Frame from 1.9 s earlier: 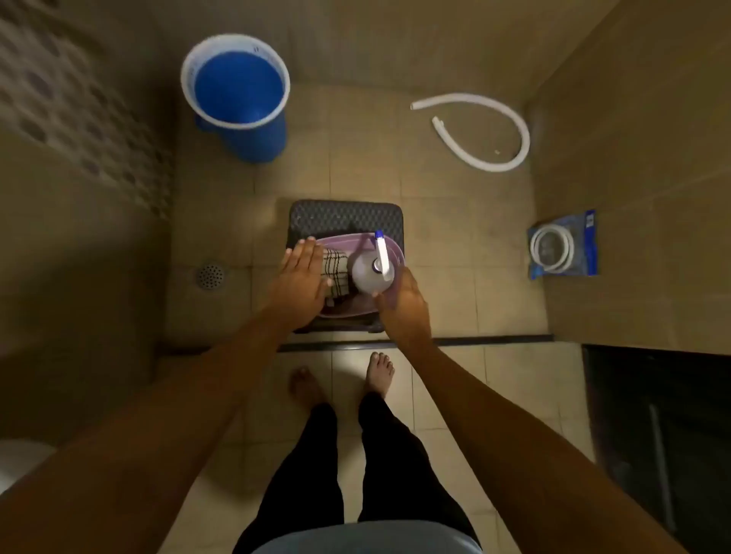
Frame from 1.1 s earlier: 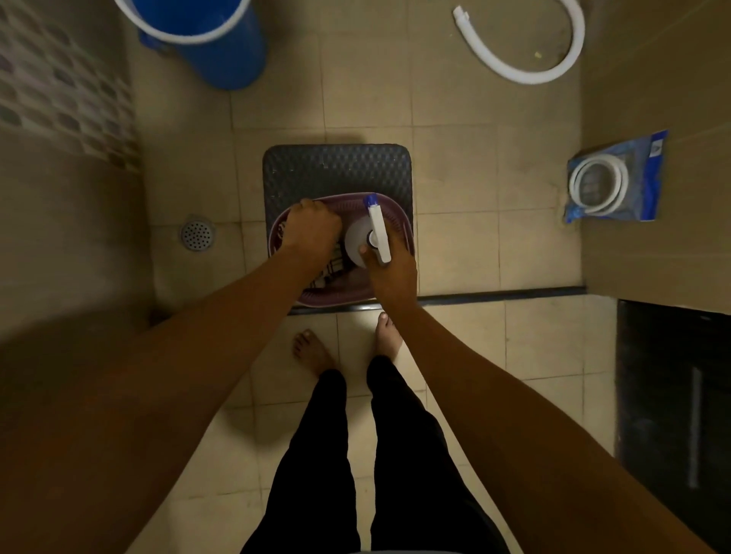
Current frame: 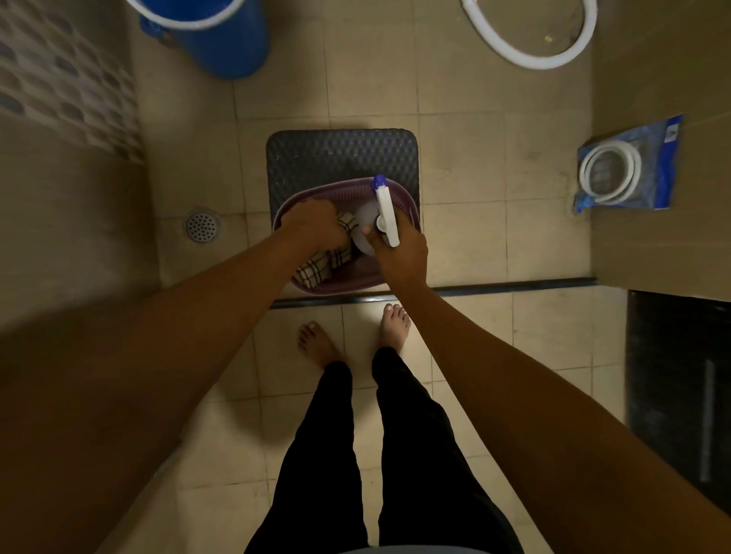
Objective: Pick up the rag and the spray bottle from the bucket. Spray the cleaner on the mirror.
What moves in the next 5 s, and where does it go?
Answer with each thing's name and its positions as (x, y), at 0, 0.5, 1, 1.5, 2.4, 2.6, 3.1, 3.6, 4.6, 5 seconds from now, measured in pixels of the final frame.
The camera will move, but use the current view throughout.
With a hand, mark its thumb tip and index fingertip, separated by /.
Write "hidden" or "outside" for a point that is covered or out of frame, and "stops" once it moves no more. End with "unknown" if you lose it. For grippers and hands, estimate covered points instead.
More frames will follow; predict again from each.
cream checkered rag: (328, 254) (325, 237) (295, 217) (173, 174) hidden hidden hidden hidden hidden hidden
white spray bottle with blue nozzle: (377, 224) (378, 221) (402, 246) (423, 275) outside outside hidden hidden hidden hidden
left hand: (342, 236)/(330, 226) (323, 224)/(328, 224) (295, 218)/(307, 200) (161, 150)/(194, 136) unknown
right hand: (366, 226)/(378, 218) (368, 211)/(387, 204) (396, 216)/(407, 215) (419, 98)/(411, 99) unknown

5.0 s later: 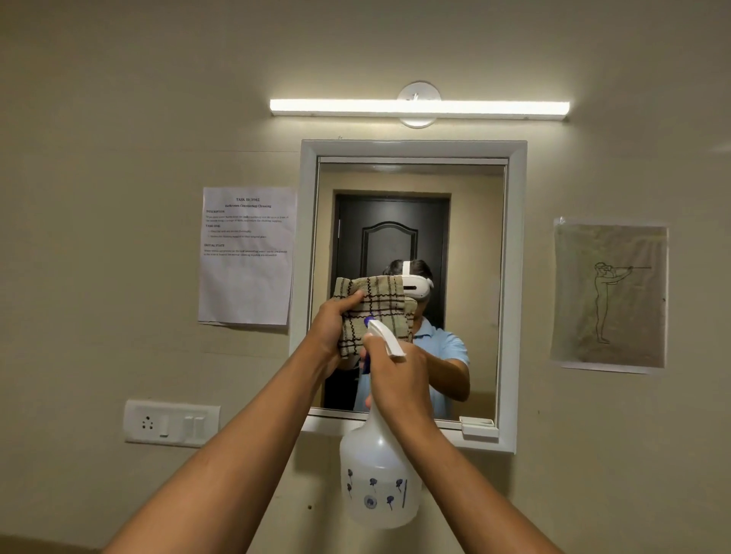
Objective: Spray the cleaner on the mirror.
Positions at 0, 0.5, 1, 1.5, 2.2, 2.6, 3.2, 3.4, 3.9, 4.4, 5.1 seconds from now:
cream checkered rag: (373, 311) (354, 310) (352, 316) (348, 315) (307, 313) (268, 318) (242, 317) (245, 319) (282, 318) (291, 321) (242, 332)
white spray bottle with blue nozzle: (380, 448) (383, 471) (398, 440) (397, 436) (381, 417) (366, 341) (349, 295) (379, 287) (484, 295) (450, 336) (370, 375)
left hand: (364, 297)/(382, 299) (342, 292)/(360, 294) (342, 295)/(359, 299) (336, 296)/(355, 299) (294, 294)/(311, 295) (257, 298)/(277, 298) (231, 298)/(253, 297) (233, 298)/(254, 297) (271, 298)/(291, 297) (276, 299)/(295, 297) (234, 310)/(254, 310)
right hand: (370, 332)/(363, 356) (366, 354)/(360, 382) (386, 331)/(378, 349) (391, 327)/(381, 346) (371, 310)/(360, 331) (357, 241)/(349, 270) (347, 200)/(340, 230) (383, 193)/(372, 222) (499, 204)/(485, 229) (447, 240)/(431, 267) (358, 280)/(352, 303)

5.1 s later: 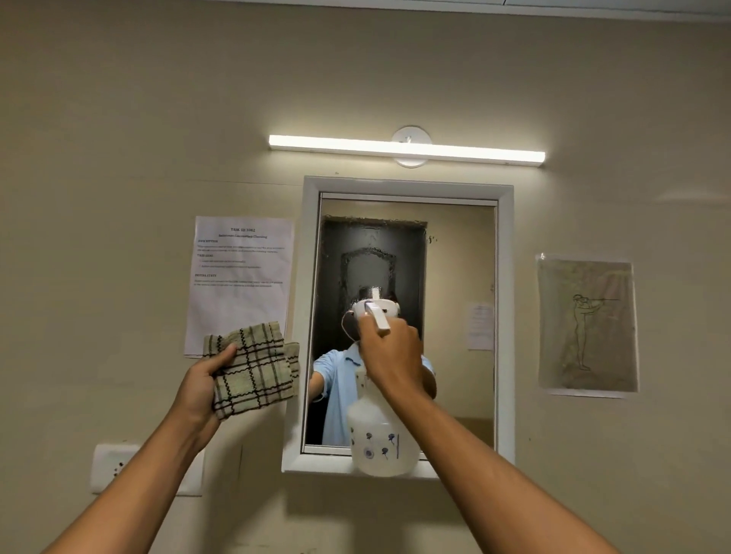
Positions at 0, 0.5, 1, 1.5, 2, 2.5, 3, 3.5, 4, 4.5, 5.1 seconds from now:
cream checkered rag: (249, 369) (294, 370) (287, 379) (234, 393) (264, 404) (285, 414) (236, 429) (271, 433) (326, 459) (404, 542) outside
white spray bottle with blue nozzle: (383, 411) (486, 405) (445, 446) (355, 480) (458, 491) (474, 547) outside outside outside outside outside
left hand: (240, 346)/(262, 346) (281, 349)/(302, 348) (274, 356)/(295, 355) (224, 370)/(249, 370) (252, 382)/(279, 383) (273, 394)/(300, 394) (226, 404)/(251, 403) (259, 410)/(283, 406) (313, 435)/(336, 434) (387, 514)/(415, 515) outside
right hand: (369, 315)/(362, 338) (488, 314)/(476, 335) (441, 348)/(429, 367) (339, 375)/(334, 399) (448, 391)/(439, 409) (467, 434)/(460, 463) (331, 451)/(329, 483) (468, 459)/(464, 491) (499, 484)/(496, 523) outside outside

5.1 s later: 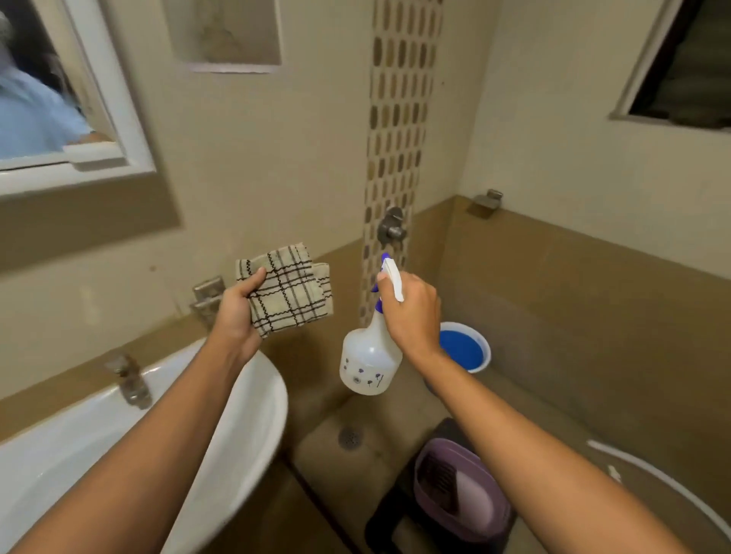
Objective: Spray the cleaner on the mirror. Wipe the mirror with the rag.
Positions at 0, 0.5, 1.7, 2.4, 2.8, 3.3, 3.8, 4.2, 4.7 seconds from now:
cream checkered rag: (286, 289) (411, 335) (437, 427) (435, 427) (443, 414) (416, 395) (274, 401) (89, 466) outside
white spray bottle with blue nozzle: (373, 342) (470, 387) (484, 504) (479, 501) (477, 506) (477, 506) hidden hidden hidden
left hand: (267, 274)/(291, 271) (400, 320)/(416, 321) (433, 412)/(445, 418) (432, 413)/(444, 419) (438, 398)/(449, 405) (415, 389)/(421, 384) (267, 397)/(275, 387) (77, 467)/(91, 446) outside
right hand: (389, 272)/(381, 294) (499, 341)/(502, 352) (500, 478)/(514, 484) (491, 473)/(505, 479) (494, 451)/(512, 449) (468, 412)/(481, 390) (336, 386)/(345, 362) (192, 410)/(199, 366) (38, 315)/(45, 260)

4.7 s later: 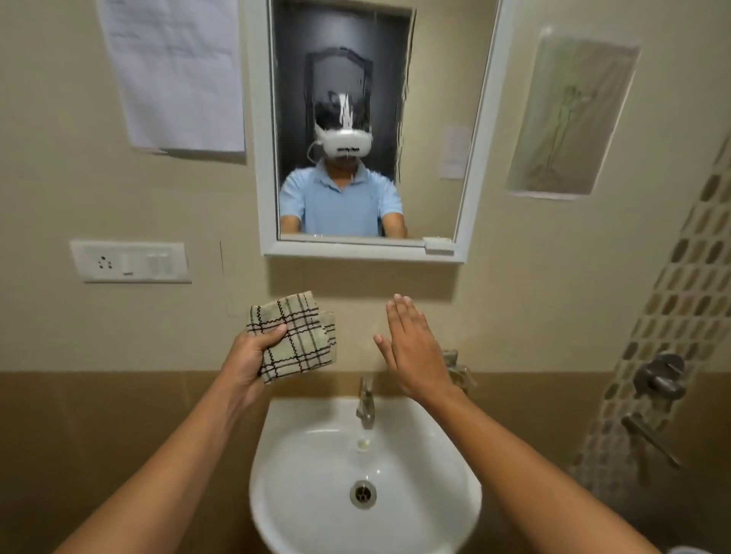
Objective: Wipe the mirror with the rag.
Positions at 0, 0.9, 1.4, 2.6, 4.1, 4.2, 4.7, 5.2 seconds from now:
cream checkered rag: (292, 336) (304, 37) outside outside outside (305, 4) outside (464, 52)
left hand: (289, 333)/(296, 322) (293, 20)/(287, 4) outside outside (341, 28)/outside (345, 48)/outside (447, 21)/outside (481, 95)/(487, 35)
right hand: (379, 332)/(392, 299) (461, 79)/(483, 33) (468, 38)/outside (502, 57)/outside (502, 84)/(510, 18) (500, 84)/(509, 18) (505, 83)/(512, 11) (503, 95)/(517, 32)

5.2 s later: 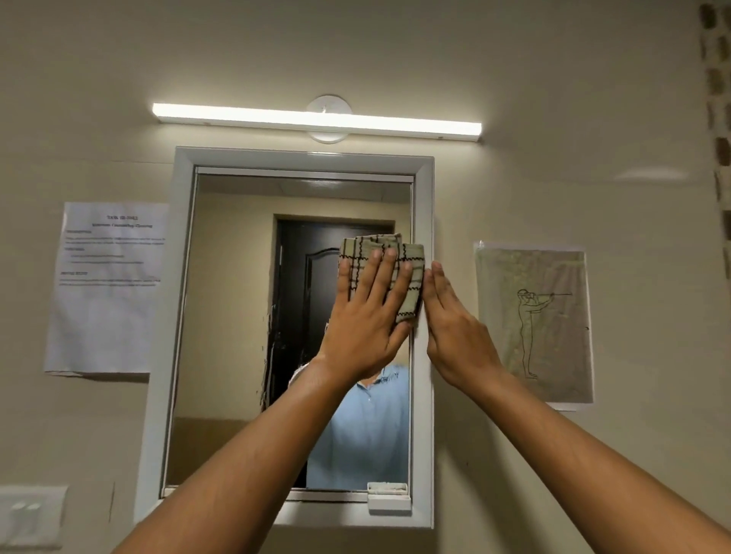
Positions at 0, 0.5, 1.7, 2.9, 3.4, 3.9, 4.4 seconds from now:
cream checkered rag: (382, 279) (293, 281) (359, 308) (199, 358) (288, 380) (380, 390) (293, 408)
left hand: (408, 316)/(403, 264) (311, 320)/(309, 265) (394, 342)/(380, 291) (235, 393)/(218, 338) (324, 420)/(307, 362) (406, 432)/(404, 375) (309, 451)/(313, 393)
right hand: (433, 316)/(429, 262) (436, 335)/(429, 274) (435, 354)/(425, 292) (412, 376)/(420, 323) (437, 409)/(423, 339) (441, 418)/(428, 352) (410, 417)/(425, 359)

